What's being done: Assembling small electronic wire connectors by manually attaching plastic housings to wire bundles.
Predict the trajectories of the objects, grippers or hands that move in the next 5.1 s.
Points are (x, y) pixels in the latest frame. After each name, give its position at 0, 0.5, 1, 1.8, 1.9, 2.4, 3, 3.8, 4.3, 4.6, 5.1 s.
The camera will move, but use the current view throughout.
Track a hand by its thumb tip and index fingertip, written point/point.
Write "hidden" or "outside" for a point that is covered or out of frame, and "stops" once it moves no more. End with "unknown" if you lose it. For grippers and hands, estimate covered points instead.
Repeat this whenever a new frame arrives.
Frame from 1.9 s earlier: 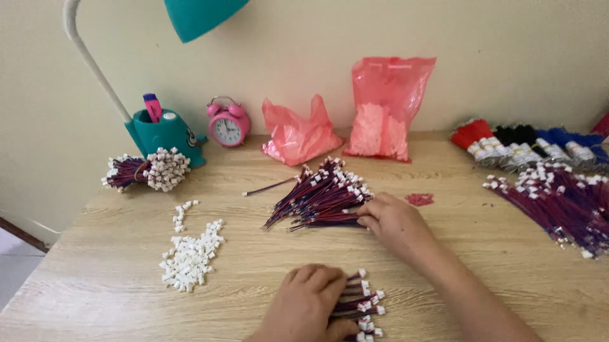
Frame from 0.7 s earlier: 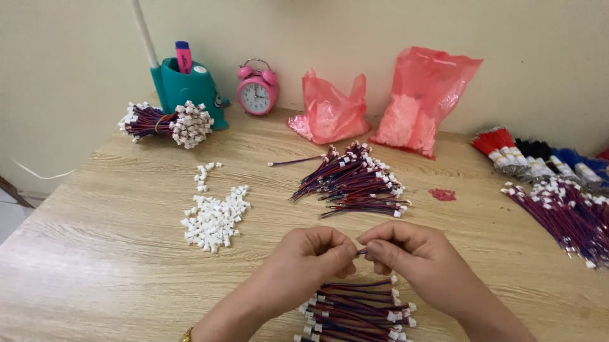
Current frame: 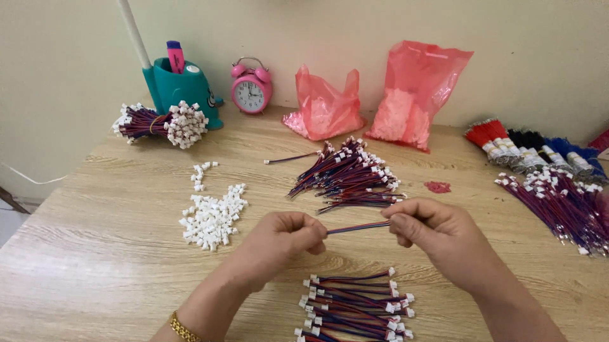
red and blue wire lead: (354, 228) (357, 222) (352, 219) (354, 232) (358, 240) (351, 250) (349, 241) (350, 237) (353, 239) (349, 236) (352, 231)
left hand: (325, 231)/(325, 242) (319, 222)/(318, 237) (317, 225)/(311, 244) (319, 234)/(316, 245) (328, 239)/(324, 249) (341, 247)/(340, 255) (340, 242)/(340, 249) (339, 234)/(338, 244) (340, 235)/(342, 240) stops
right hand: (395, 221)/(384, 217) (410, 214)/(399, 211) (398, 207)/(392, 202) (393, 218)/(388, 197) (378, 226)/(374, 204) (351, 249)/(351, 257) (355, 244)/(356, 253) (360, 238)/(358, 248) (360, 238)/(351, 237) (356, 239)/(352, 241) (358, 234)/(356, 238)

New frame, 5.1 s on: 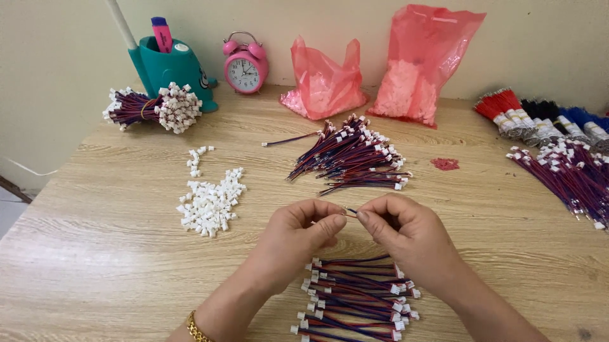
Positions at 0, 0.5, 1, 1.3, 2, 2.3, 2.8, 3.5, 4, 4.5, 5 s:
red and blue wire lead: (354, 213) (356, 211) (350, 217) (349, 220) (351, 219) (351, 222) (339, 213) (312, 201) (311, 204) (317, 208) (312, 204)
left hand: (343, 220)/(344, 218) (337, 214)/(341, 215) (339, 215)/(339, 223) (339, 216)/(340, 220) (343, 217)/(343, 224) (342, 216)/(342, 225) (329, 206)/(328, 220) (300, 195)/(301, 212) (299, 197)/(302, 212) (306, 202)/(308, 212) (301, 199)/(307, 210)
right hand: (361, 216)/(359, 220) (363, 216)/(362, 217) (358, 222)/(356, 224) (357, 224)/(355, 228) (359, 224)/(359, 230) (361, 225)/(358, 229) (348, 214)/(348, 227) (317, 203)/(322, 210) (319, 206)/(321, 212) (323, 208)/(324, 214) (319, 202)/(314, 204)

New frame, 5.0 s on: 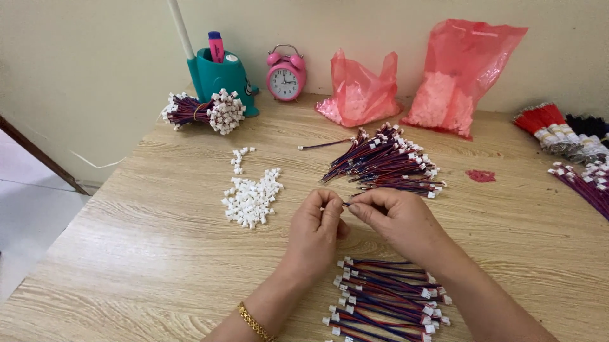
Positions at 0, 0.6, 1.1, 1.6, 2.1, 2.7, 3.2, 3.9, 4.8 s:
red and blue wire lead: (346, 204) (352, 201) (352, 199) (354, 199) (350, 206) (351, 209) (350, 213) (354, 210) (357, 211)
left hand: (337, 198)/(342, 210) (326, 189)/(334, 194) (327, 194)/(339, 200) (346, 211)/(351, 196) (344, 207)/(348, 213) (339, 203)/(347, 213) (345, 210)/(345, 217) (307, 201)/(309, 188) (340, 206)/(343, 200)
right hand: (353, 203)/(347, 204) (362, 203)/(357, 207) (364, 201)/(358, 207) (361, 199)/(363, 211) (357, 207)/(355, 214) (358, 210)/(355, 218) (357, 214)/(353, 221) (362, 214)/(360, 214) (366, 213)/(362, 218)

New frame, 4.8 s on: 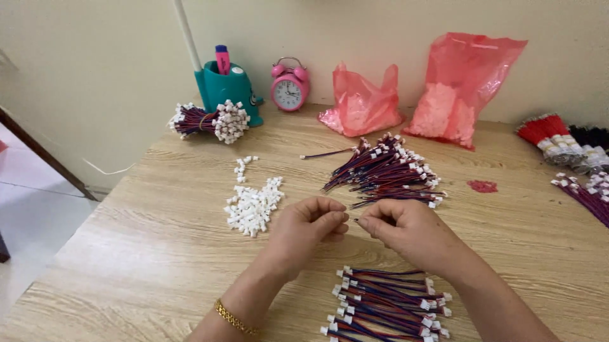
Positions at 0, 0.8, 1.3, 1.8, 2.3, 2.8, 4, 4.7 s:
left hand: (340, 215)/(344, 210) (340, 223)/(345, 218) (341, 224)/(344, 219) (341, 224)/(344, 219) (341, 224)/(346, 219) (344, 226)/(347, 223) (342, 224)/(348, 220) (342, 219)/(346, 213)
right hand: (366, 223)/(362, 227) (360, 225)/(360, 236) (360, 225)/(358, 233) (361, 224)/(359, 235) (361, 224)/(360, 234) (353, 230)/(358, 240) (355, 226)/(357, 235) (353, 227)/(353, 232)

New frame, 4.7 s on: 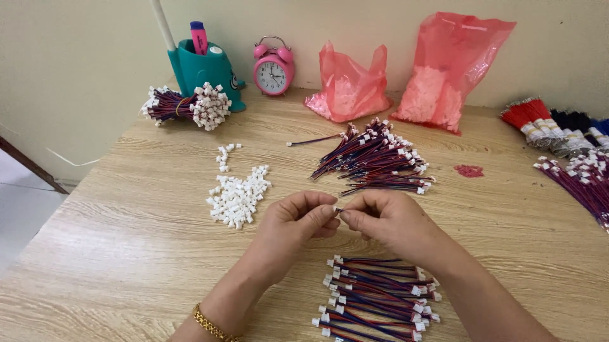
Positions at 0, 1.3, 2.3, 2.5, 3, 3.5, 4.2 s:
red and blue wire lead: (341, 211) (340, 212) (377, 249) (379, 253) hidden hidden hidden
red and blue wire lead: hidden hidden hidden hidden (377, 185) (391, 168) (385, 222)
bunch of wires with white connectors on both ends: (378, 298) (378, 298) (378, 298) (378, 298) (402, 287) (394, 305) (394, 305)
left hand: (332, 208)/(336, 202) (331, 211)/(334, 206) (345, 235)/(349, 236) (342, 241)/(341, 245) (391, 307)/(394, 267) (363, 226)/(370, 203) (384, 229)/(389, 224)
right hand: (344, 216)/(343, 221) (344, 215)/(340, 220) (427, 184)/(419, 182) (423, 189)/(421, 188) (417, 182)/(414, 181) (438, 160)/(432, 163) (392, 224)/(385, 219)

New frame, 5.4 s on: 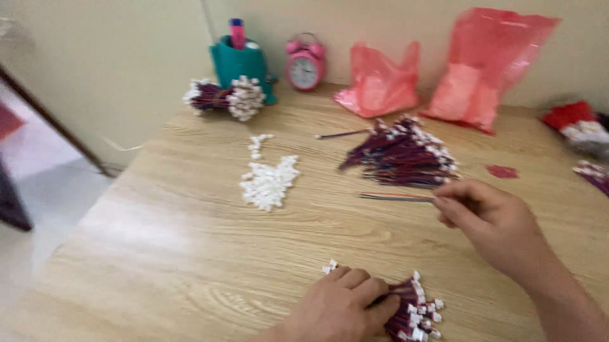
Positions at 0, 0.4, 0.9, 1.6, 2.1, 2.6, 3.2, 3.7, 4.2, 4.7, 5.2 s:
red and blue wire lead: (400, 198) (405, 199) (403, 208) (412, 223) (405, 230) (407, 212) (385, 214) (390, 210) stops
bunch of wires with white connectors on both ends: (390, 306) (210, 282) (161, 243) (151, 241) stops
left hand: (393, 330)/(395, 303) (204, 283)/(228, 262) (156, 251)/(172, 221) (408, 231)/(413, 229) (401, 229)/(403, 237) (368, 210)/(367, 223) (377, 210)/(376, 219) (382, 208)/(377, 216) (380, 212)/(380, 213) (379, 206)/(379, 214) (383, 205)/(383, 213)
right hand: (442, 204)/(436, 197) (446, 205)/(444, 196) (448, 214)/(444, 209) (428, 226)/(421, 216) (413, 231)/(407, 231) (453, 207)/(449, 211) (390, 218)/(384, 223) (398, 217)/(394, 221) (399, 215)/(397, 225) (398, 214)/(396, 225) (398, 214)/(392, 211)

